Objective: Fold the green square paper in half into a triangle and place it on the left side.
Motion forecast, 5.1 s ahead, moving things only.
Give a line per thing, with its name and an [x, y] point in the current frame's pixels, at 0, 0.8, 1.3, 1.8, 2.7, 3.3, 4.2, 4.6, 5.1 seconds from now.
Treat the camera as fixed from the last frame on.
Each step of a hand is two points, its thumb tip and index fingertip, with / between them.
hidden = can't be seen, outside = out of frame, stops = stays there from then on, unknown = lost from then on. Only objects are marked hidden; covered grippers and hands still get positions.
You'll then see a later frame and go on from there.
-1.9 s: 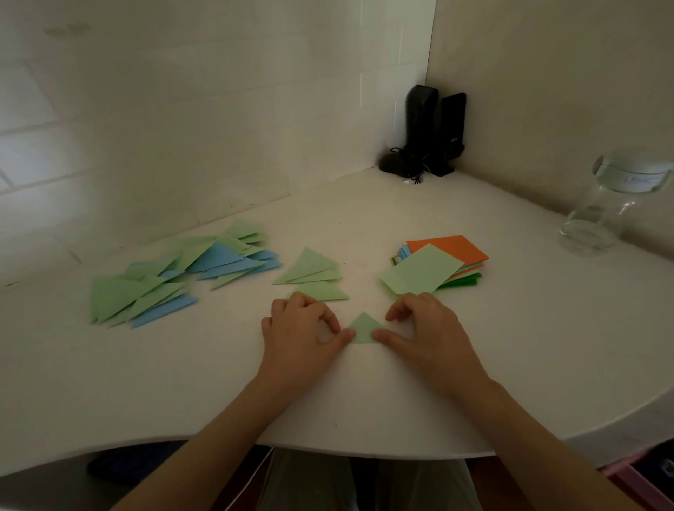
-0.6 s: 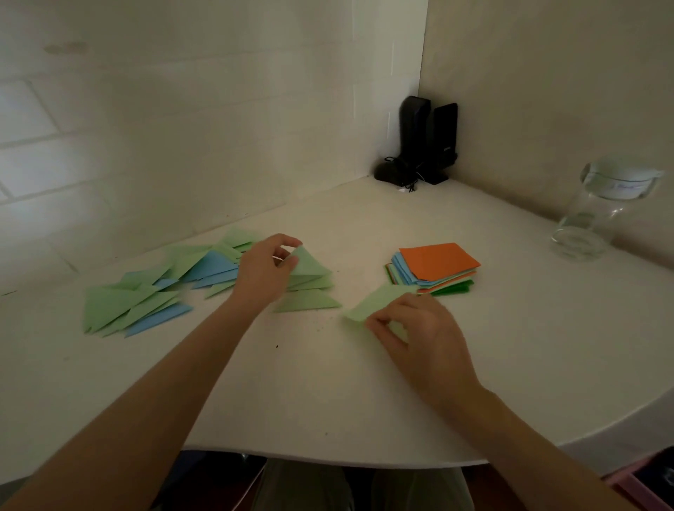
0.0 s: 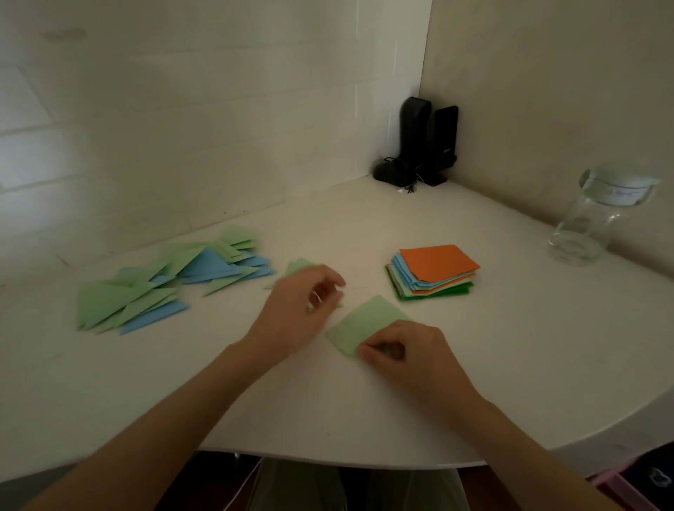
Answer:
light green paper: [368, 323] [363, 324] [363, 328] [369, 325] [372, 327] [367, 327] [365, 332] [372, 331] [331, 277]
left hand: [333, 292]/[340, 286] [351, 351]/[353, 337] [348, 359]/[362, 336] [354, 333]/[357, 324] [335, 340]/[369, 339] [360, 347]/[348, 345] [340, 330]/[341, 321] [372, 331]/[344, 302] [319, 278]/[313, 272]
right hand: [359, 348]/[359, 344] [364, 355]/[365, 338] [364, 338]/[366, 343] [368, 350]/[377, 349] [401, 340]/[392, 300] [378, 334]/[382, 327] [391, 338]/[394, 320] [391, 336]/[390, 321] [429, 286]/[431, 271]

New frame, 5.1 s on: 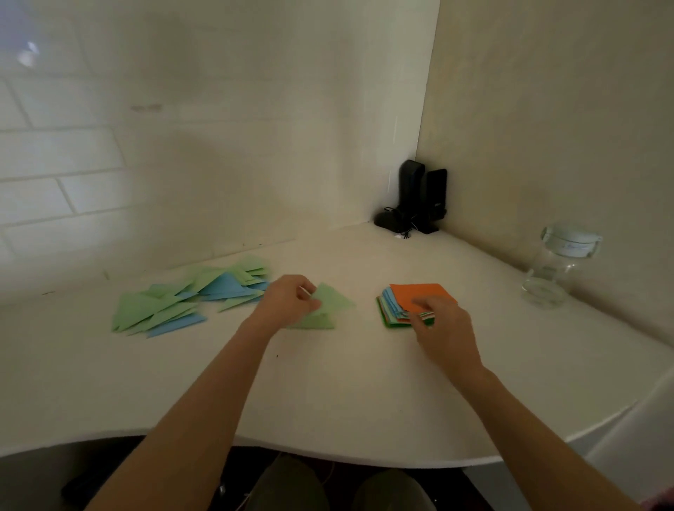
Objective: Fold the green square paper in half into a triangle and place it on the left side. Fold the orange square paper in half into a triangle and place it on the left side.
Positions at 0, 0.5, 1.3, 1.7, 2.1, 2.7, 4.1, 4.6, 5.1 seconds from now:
light green paper: [329, 300] [308, 292] [310, 285] stops
orange paper: [421, 295] [417, 293] [372, 327] [366, 341] [365, 342] [363, 344] [358, 351] [360, 355] [372, 351]
left hand: [319, 300]/[314, 296] [301, 288]/[294, 286] [364, 344]/[365, 323] [362, 369]/[348, 365] [358, 373]/[346, 373] [352, 373]/[357, 352] [359, 364]/[337, 359] [340, 360]/[335, 353] [375, 376]/[368, 369]
right hand: [411, 313]/[414, 301] [404, 307]/[406, 302] [367, 344]/[377, 343] [362, 371]/[366, 371] [360, 377]/[369, 375] [361, 368]/[363, 359] [355, 374]/[375, 382] [369, 379]/[370, 359] [415, 359]/[385, 328]

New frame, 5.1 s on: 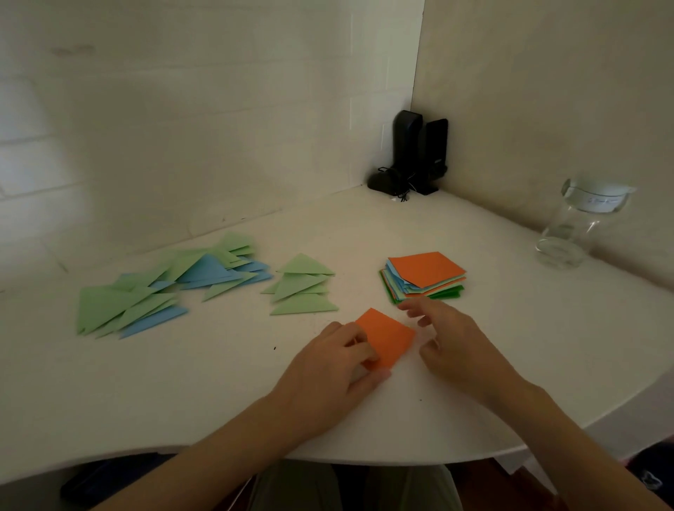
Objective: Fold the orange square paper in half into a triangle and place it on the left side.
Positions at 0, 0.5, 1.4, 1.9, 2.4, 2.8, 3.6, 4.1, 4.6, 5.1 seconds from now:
orange paper: [383, 337] [367, 341] [364, 341] [365, 341] [352, 316] [305, 258] [308, 267] [301, 263] stops
orange paper: [427, 269] [427, 269] [427, 269] [427, 269] [427, 269] [419, 265] [417, 269] [377, 328] stops
left hand: [390, 367]/[379, 356] [356, 359]/[342, 359] [350, 337]/[331, 336] [358, 334]/[350, 301] [344, 317]/[344, 303] [295, 251]/[291, 246] [294, 258]/[292, 263] [371, 361]/[365, 347] [368, 361]/[355, 361] [364, 365]/[364, 347]
right hand: [429, 340]/[394, 308] [384, 350]/[384, 344] [378, 345]/[395, 334] [389, 349]/[394, 341] [420, 297]/[422, 290] [413, 292]/[413, 284] [424, 287]/[431, 283] [371, 363]/[379, 366] [373, 365]/[375, 365] [367, 363]/[371, 351]

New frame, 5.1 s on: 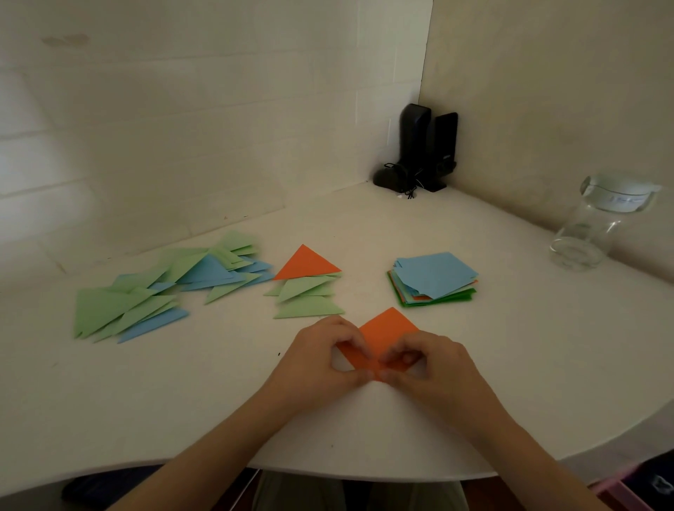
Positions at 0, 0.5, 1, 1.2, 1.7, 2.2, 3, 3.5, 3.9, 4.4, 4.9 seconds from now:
orange paper: [383, 338] [381, 341] [381, 339] [383, 339] [380, 338] [387, 333] [373, 346] [355, 331] [356, 331] [360, 334] [340, 289]
left hand: [373, 373]/[372, 354] [351, 379]/[372, 350] [367, 357]/[368, 355] [375, 357]/[359, 357] [368, 350]/[347, 345] [384, 365]/[398, 347] [376, 371]/[352, 358] [339, 342]/[327, 341] [346, 331]/[327, 332] [348, 324]/[347, 293] [325, 285]/[339, 265]
right hand: [375, 371]/[379, 359] [368, 374]/[374, 369] [393, 365]/[397, 361] [398, 371]/[398, 368] [388, 359]/[406, 359] [389, 355]/[392, 345] [392, 347]/[379, 331] [370, 335]/[377, 338] [361, 330]/[378, 321] [380, 336]/[384, 324] [419, 299]/[429, 277]

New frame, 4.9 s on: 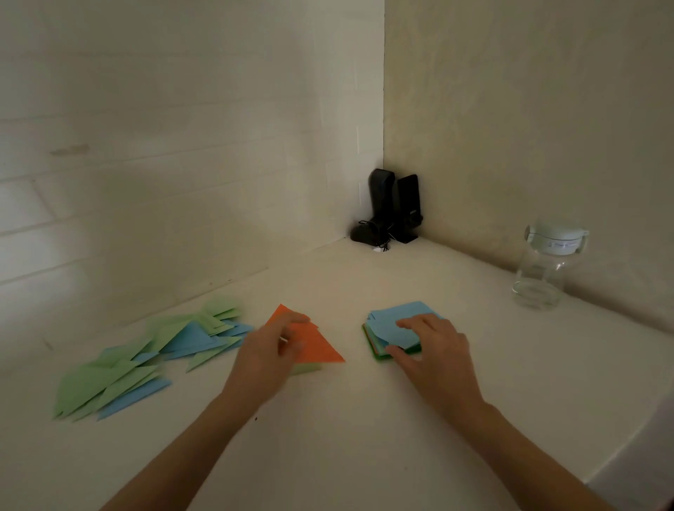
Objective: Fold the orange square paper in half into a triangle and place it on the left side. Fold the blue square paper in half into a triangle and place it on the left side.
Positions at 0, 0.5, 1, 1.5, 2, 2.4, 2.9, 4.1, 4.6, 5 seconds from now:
orange paper: [312, 346] [290, 322] [279, 325] stops
light blue paper: [400, 321] [402, 314] [359, 377] [358, 382] [359, 384] [348, 393] [352, 389] [362, 394] [351, 394] [342, 398]
left hand: [299, 342]/[311, 323] [276, 309]/[283, 300] [334, 378]/[336, 374] [346, 418]/[335, 412] [340, 415]/[343, 402] [329, 419]/[342, 390] [336, 405]/[342, 405] [343, 389]/[335, 385] [364, 406]/[357, 400] [328, 420]/[333, 410]
right hand: [390, 349]/[398, 327] [399, 333]/[397, 338] [354, 403]/[359, 406] [345, 419]/[357, 415] [360, 410]/[357, 401] [342, 396]/[352, 395] [355, 402]/[363, 402] [367, 417]/[373, 379] [371, 407]/[358, 398] [358, 402]/[357, 391]

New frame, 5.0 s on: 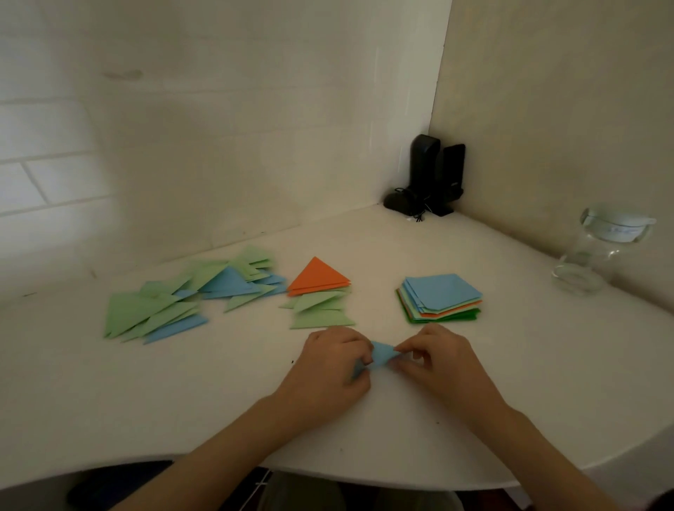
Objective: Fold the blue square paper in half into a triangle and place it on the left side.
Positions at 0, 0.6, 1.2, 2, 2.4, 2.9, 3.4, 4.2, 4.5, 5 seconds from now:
light blue paper: [380, 354] [373, 348] [377, 350] [322, 267] [324, 279] [319, 274] stops
light blue paper: [443, 291] [443, 291] [443, 291] [434, 289] [434, 289] [396, 316] [384, 342] [381, 343] [375, 350] [389, 352]
left hand: [364, 373]/[367, 364] [367, 348]/[349, 346] [376, 349]/[359, 323] [309, 260]/[306, 257] [311, 278]/[306, 266] [372, 319]/[375, 302] [373, 372]/[360, 376] [361, 373]/[369, 351] [361, 382]/[370, 354] [378, 367]/[366, 364]
right hand: [392, 361]/[391, 351] [377, 351]/[396, 356] [389, 356]/[401, 354] [423, 306]/[421, 293] [430, 306]/[429, 306] [394, 326]/[406, 328] [373, 373]/[381, 376] [374, 372]/[376, 360] [380, 371]/[383, 375] [399, 384]/[399, 383]

